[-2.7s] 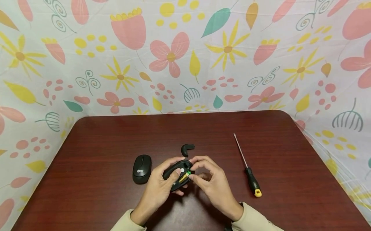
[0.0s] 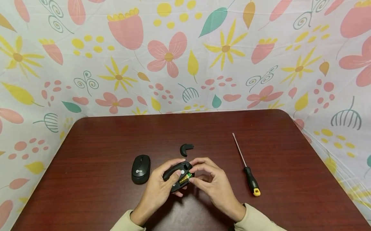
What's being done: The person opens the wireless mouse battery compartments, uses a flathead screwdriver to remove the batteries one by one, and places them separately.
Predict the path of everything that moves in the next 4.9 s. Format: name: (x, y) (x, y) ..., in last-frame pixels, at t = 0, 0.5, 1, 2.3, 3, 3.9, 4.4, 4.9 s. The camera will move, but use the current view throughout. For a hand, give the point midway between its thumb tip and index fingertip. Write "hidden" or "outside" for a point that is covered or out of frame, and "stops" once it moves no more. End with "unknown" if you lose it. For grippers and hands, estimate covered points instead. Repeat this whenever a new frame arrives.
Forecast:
black wireless mouse: (178, 176) (178, 177) (177, 176) (188, 183) (188, 182) (188, 178) stops
yellow and green battery: (185, 178) (186, 180) (191, 175) (208, 150) (208, 148) stops
left hand: (190, 165) (190, 168) (189, 171) (199, 180) (200, 180) (199, 175) (199, 175) (191, 168)
right hand: (194, 176) (196, 178) (202, 173) (220, 150) (219, 147) (217, 146) (217, 146) (219, 144)

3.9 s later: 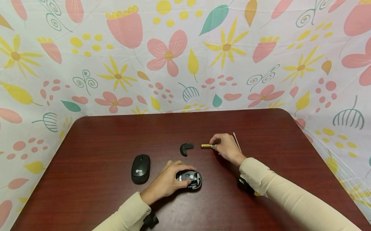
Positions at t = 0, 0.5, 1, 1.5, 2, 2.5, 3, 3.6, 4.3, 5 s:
left hand: (199, 175) (200, 175) (192, 168) (179, 168) (166, 169) (150, 169) (145, 169) (145, 171) (145, 174) (146, 174)
right hand: (218, 146) (218, 146) (220, 144) (213, 149) (186, 161) (160, 170) (150, 168) (149, 169) (150, 172) (151, 173)

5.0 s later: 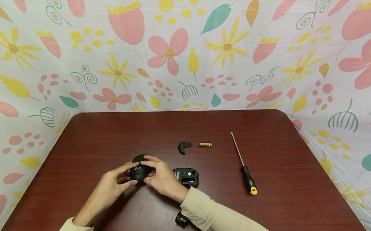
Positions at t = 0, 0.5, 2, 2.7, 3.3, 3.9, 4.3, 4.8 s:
black wireless mouse: (140, 169) (140, 170) (150, 172) (159, 172) (161, 172) (155, 174) (152, 173) (151, 173)
curved black battery cover: hidden hidden (152, 158) (160, 157) (162, 158) (157, 159) (154, 159) (152, 159)
left hand: (144, 172) (146, 171) (155, 161) (161, 160) (164, 161) (159, 162) (156, 161) (154, 162)
right hand: (150, 171) (149, 169) (158, 161) (165, 159) (166, 160) (160, 160) (156, 159) (155, 158)

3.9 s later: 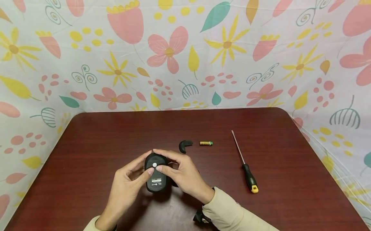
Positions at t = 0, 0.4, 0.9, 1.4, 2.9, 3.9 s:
black wireless mouse: (156, 173) (153, 172) (151, 172) (151, 174) (151, 175) (147, 177)
left hand: (159, 161) (156, 160) (154, 161) (154, 163) (154, 165) (151, 166)

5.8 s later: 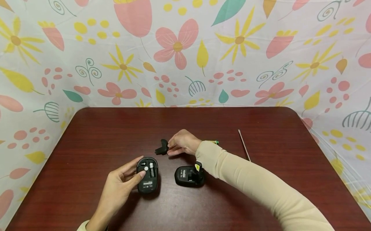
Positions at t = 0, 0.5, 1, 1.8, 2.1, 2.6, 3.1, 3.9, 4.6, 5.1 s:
black wireless mouse: (147, 175) (149, 173) (152, 172) (152, 172) (152, 172) (152, 172) (152, 171) (156, 165) (160, 162) (160, 163)
black and yellow flathead screwdriver: (249, 158) (249, 158) (249, 158) (249, 158) (249, 158) (257, 168) (258, 168) (264, 172) (253, 192) (235, 198)
left hand: (151, 165) (153, 163) (157, 162) (159, 160) (158, 159) (158, 159) (159, 158) (166, 153) (170, 151) (171, 151)
right hand: (173, 145) (177, 145) (192, 145) (239, 157) (253, 163) (258, 167) (259, 169) (259, 169) (239, 184) (229, 193)

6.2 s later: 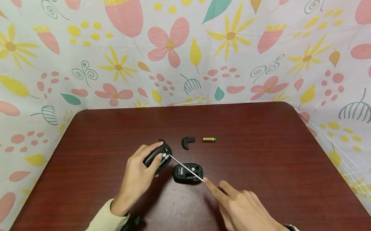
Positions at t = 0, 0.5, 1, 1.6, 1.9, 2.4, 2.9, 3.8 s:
black and yellow flathead screwdriver: (211, 187) (220, 181) (220, 180) (225, 181) (225, 182) (226, 183) (232, 181) (252, 162)
left hand: (169, 149) (167, 149) (164, 147) (164, 149) (164, 150) (164, 150) (163, 150) (160, 149)
right hand: (217, 189) (220, 181) (221, 180) (226, 183) (226, 184) (227, 185) (233, 181) (253, 159)

